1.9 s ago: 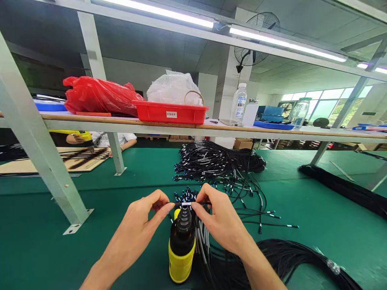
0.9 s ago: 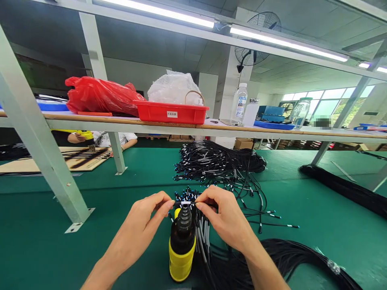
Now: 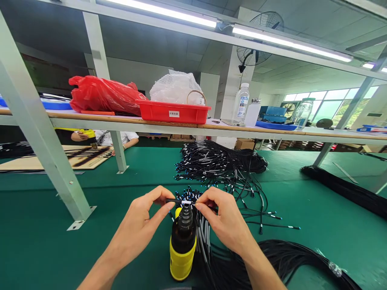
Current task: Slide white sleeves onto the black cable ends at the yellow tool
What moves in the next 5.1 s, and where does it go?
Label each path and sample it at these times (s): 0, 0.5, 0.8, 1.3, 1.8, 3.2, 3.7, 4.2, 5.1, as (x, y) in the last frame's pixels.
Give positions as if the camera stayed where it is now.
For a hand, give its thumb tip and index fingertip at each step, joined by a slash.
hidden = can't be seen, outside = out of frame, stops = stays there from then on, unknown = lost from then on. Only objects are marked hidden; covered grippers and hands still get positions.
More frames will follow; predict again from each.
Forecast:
black cable with white sleeve: hidden hidden hidden hidden hidden hidden hidden (188, 253) (189, 206)
left hand: (175, 199)/(173, 205) (175, 198)/(169, 214) (175, 199)/(172, 205) (172, 194)/(162, 217) (176, 197)/(171, 208) unknown
right hand: (199, 204)/(196, 210) (199, 204)/(198, 213) (199, 204)/(197, 209) (197, 200)/(198, 220) (198, 199)/(200, 217) (229, 209)/(229, 205) (232, 209)/(228, 206) (195, 269)/(186, 264) (197, 204)/(204, 209)

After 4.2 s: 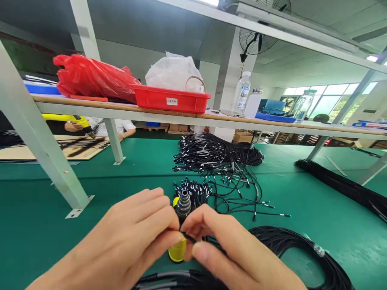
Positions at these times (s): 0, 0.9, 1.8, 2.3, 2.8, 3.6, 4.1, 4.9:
black cable with white sleeve: (186, 237) (186, 194) (186, 191) stops
left hand: (171, 237)/(165, 244) (173, 190)/(163, 208) (176, 185)/(167, 200) (177, 186)/(168, 199) (172, 184)/(164, 204) (173, 188)/(173, 193) (173, 188)/(173, 189) (174, 189)/(176, 188)
right hand: (193, 251)/(184, 247) (195, 192)/(202, 197) (194, 192)/(200, 195) (194, 192)/(200, 195) (195, 191)/(195, 202) (195, 192)/(193, 202) (195, 193)/(193, 200) (198, 193)/(197, 198)

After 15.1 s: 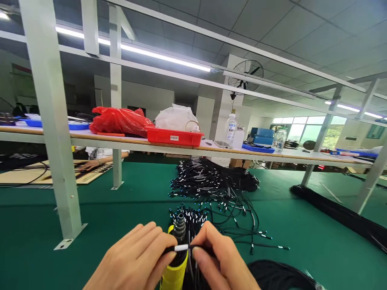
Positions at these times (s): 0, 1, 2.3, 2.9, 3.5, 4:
black cable with white sleeve: (181, 247) (181, 214) stops
left hand: (174, 248)/(173, 257) (172, 207)/(163, 225) (173, 209)/(170, 219) (172, 206)/(162, 224) (173, 209)/(170, 218) (171, 206)/(167, 221)
right hand: (192, 254)/(189, 259) (189, 213)/(193, 220) (191, 214)/(193, 217) (191, 213)/(189, 221) (192, 214)/(189, 218) (190, 212)/(188, 222)

